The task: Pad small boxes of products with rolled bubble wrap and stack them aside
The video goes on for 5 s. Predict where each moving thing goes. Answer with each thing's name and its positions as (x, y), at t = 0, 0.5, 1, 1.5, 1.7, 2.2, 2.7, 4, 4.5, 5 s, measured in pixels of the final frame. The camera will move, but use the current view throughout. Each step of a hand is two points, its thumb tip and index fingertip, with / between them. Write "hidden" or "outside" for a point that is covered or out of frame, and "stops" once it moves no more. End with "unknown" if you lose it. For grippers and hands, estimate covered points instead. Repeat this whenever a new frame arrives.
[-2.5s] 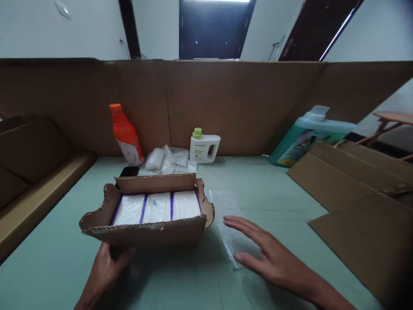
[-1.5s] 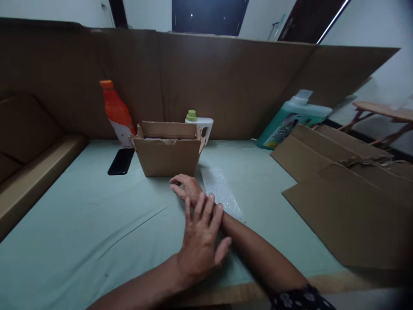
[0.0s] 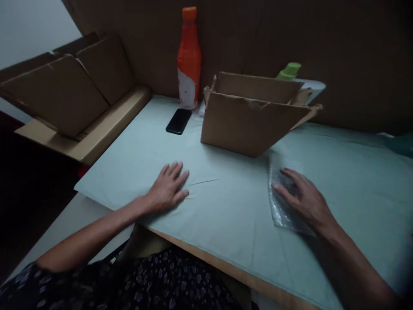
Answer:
square bubble wrap sheet: (287, 196) (276, 200) (236, 204) (217, 224) (215, 221) (220, 201) (218, 200) (222, 209) (224, 197) (224, 196)
left hand: (187, 192)/(192, 171) (179, 245)/(193, 228) (200, 187)/(201, 168) (168, 213)/(182, 215) (162, 201)/(177, 194) (191, 173)/(197, 156) (209, 137)/(209, 119) (185, 202)/(192, 197) (190, 184)/(193, 169) (196, 172)/(199, 159)
right hand: (272, 182)/(273, 170) (265, 230)/(258, 211) (265, 218)/(264, 205) (279, 290)/(266, 266) (264, 229)/(258, 217) (256, 185)/(253, 178) (262, 146)/(264, 137) (257, 248)/(254, 211) (258, 200)/(263, 181) (265, 191)/(263, 179)

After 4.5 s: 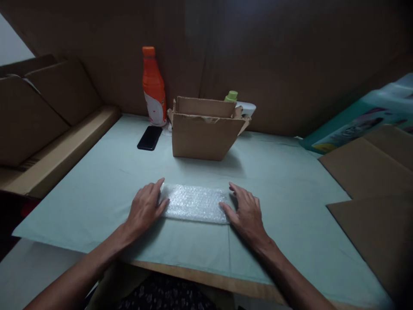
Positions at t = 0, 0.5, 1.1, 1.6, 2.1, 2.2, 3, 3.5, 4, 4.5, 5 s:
cardboard box of white and purple packs: (204, 132) (204, 132) (201, 153) (201, 158) (201, 158) (201, 158) (201, 158) (201, 158) (201, 158) (216, 156) (166, 187)
square bubble wrap sheet: (196, 203) (195, 202) (195, 202) (196, 206) (198, 208) (199, 208) (207, 133) (202, 141) (202, 136) (212, 140) (164, 173)
left hand: (164, 197)/(166, 181) (168, 185)/(170, 171) (171, 172)/(165, 149) (167, 209)/(173, 201) (168, 204)/(166, 201) (168, 206)/(166, 198) (168, 129)/(170, 135) (168, 141)/(174, 145) (152, 129)/(156, 118) (188, 172)/(177, 147) (132, 214)/(122, 191)
right hand: (224, 201)/(225, 183) (227, 192)/(225, 181) (227, 175)/(228, 168) (221, 210)/(216, 204) (224, 201)/(222, 198) (226, 201)/(225, 195) (245, 134)/(231, 133) (234, 144)/(223, 146) (271, 122)/(260, 129) (229, 171)/(232, 167) (193, 192)/(195, 180)

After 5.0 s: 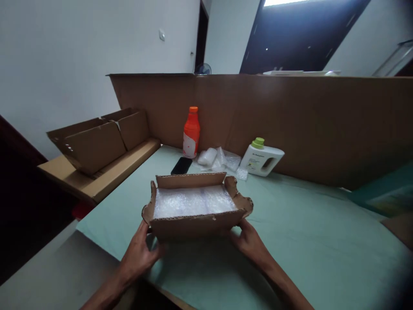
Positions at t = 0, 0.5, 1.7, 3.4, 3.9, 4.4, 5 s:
cardboard box of white and purple packs: (196, 215) (196, 202) (143, 133) (148, 136) stops
square bubble wrap sheet: (195, 201) (189, 190) (135, 126) (135, 132) stops
cardboard box with white product carton: hidden hidden hidden (290, 237) (267, 214) (254, 209) (258, 208)
right hand: (220, 226)/(221, 215) (209, 218)/(213, 211) (170, 197)/(167, 190) (378, 267)/(375, 245) unknown

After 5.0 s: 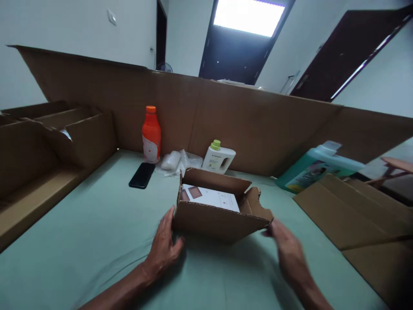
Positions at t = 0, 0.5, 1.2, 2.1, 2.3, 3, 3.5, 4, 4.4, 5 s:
cardboard box with white product carton: (218, 211) (216, 192) (213, 191) (211, 192) (211, 192) (211, 192) (211, 192) (202, 191) (190, 193) (190, 193)
long bubble wrap strip: hidden hidden (153, 182) (168, 248) (162, 265) (151, 248) (193, 256) (193, 256) (183, 247) (196, 252)
left hand: (179, 237)/(174, 208) (177, 214)/(180, 188) (147, 196)/(150, 191) (157, 245)/(158, 226) (143, 244)/(142, 232) (114, 220)/(113, 201) (116, 224)/(121, 212) (175, 203)/(174, 184) (145, 241)/(151, 219) (135, 236)/(135, 230)
right hand: (269, 220)/(255, 217) (246, 212)/(230, 208) (233, 214)/(226, 210) (191, 275)/(184, 261) (184, 272)/(176, 274) (193, 276)/(183, 280) (251, 260)/(239, 247) (211, 206)/(212, 199) (202, 242)/(198, 227) (235, 256)/(235, 245)

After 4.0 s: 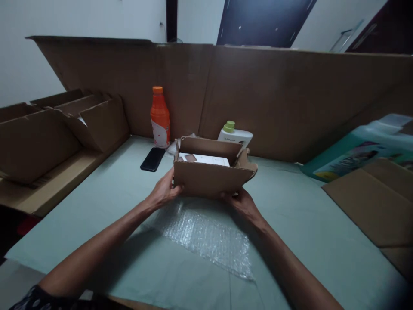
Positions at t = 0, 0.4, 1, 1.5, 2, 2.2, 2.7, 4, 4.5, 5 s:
cardboard box with white product carton: (210, 173) (194, 173) (194, 173) (194, 173) (194, 173) (194, 173) (191, 168) (199, 166) stops
long bubble wrap strip: (201, 236) (191, 226) (203, 232) (197, 231) (191, 230) (185, 229) (196, 234) (196, 234) (189, 260) (177, 293)
left hand: (183, 185)/(183, 167) (156, 217)/(161, 198) (147, 211)/(147, 207) (157, 197)/(154, 175) (162, 213)/(168, 196) (159, 234)/(167, 222) (169, 181)/(166, 160) (170, 187)/(167, 166) (136, 214)/(139, 214) (171, 243)/(181, 223)
right hand: (221, 191)/(224, 184) (209, 223)/(205, 209) (243, 240)/(245, 230) (222, 201)/(223, 188) (214, 208)/(214, 192) (205, 231)/(202, 214) (209, 192)/(210, 181) (225, 205)/(223, 192) (238, 277)/(235, 276) outside

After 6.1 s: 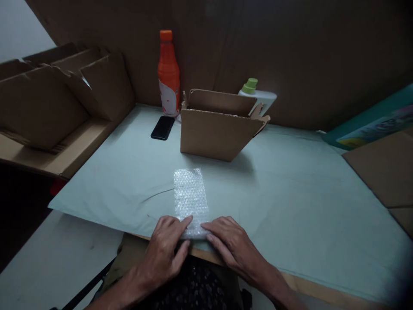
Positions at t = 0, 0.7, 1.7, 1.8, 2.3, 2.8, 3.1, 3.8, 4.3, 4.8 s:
cardboard box with white product carton: (217, 127) (217, 127) (217, 127) (217, 127) (223, 137) (211, 156) (212, 157) (208, 159) (193, 178) (184, 157)
long bubble wrap strip: (192, 208) (193, 206) (203, 218) (223, 208) (301, 167) (250, 152) (247, 154) (244, 151) (232, 171) (207, 144)
left hand: (187, 240)/(195, 216) (181, 223)/(188, 204) (192, 213)/(182, 188) (195, 190)/(190, 163) (196, 129)/(204, 132) (178, 162)/(194, 160) (177, 162)/(193, 159) (163, 178)/(152, 158) (163, 191)/(161, 184) unknown
right hand: (209, 233)/(199, 226) (207, 220)/(201, 210) (214, 217)/(209, 211) (230, 206)/(227, 207) (316, 163)/(300, 156) (248, 137)/(250, 142) (248, 147)/(244, 152) (255, 180)/(255, 163) (225, 189)/(222, 184) (198, 168)/(201, 163)

